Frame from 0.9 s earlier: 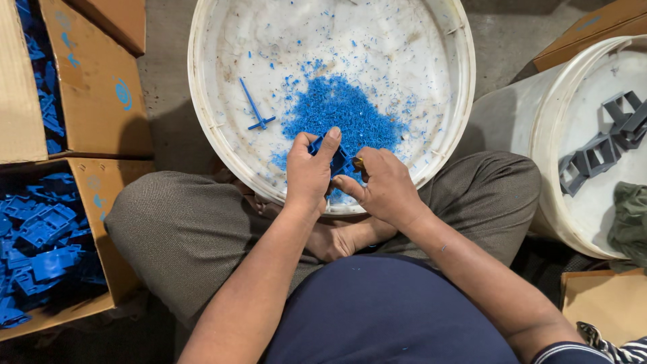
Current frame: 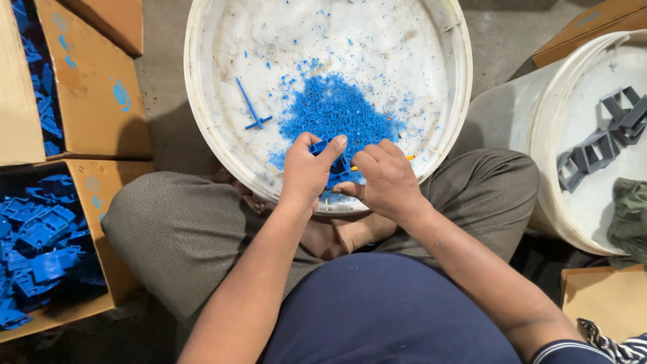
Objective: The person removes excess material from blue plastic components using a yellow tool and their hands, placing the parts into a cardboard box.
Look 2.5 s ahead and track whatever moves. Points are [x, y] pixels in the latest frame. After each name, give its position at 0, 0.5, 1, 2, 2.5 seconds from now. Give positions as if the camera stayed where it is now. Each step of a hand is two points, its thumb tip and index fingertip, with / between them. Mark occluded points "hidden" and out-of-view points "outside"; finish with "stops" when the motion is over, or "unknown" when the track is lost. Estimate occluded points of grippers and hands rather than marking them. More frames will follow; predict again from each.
yellow trimming tool: [382, 163] [381, 168] [364, 167] [350, 168] [348, 174]
left hand: [343, 137]/[327, 151] [345, 138]/[331, 146] [341, 135]/[332, 128] [329, 145]/[331, 145] [328, 146]/[329, 144]
right hand: [333, 192]/[360, 171] [334, 191]/[365, 181] [341, 178]/[353, 170] [327, 201]/[352, 173] [323, 198]/[348, 179]

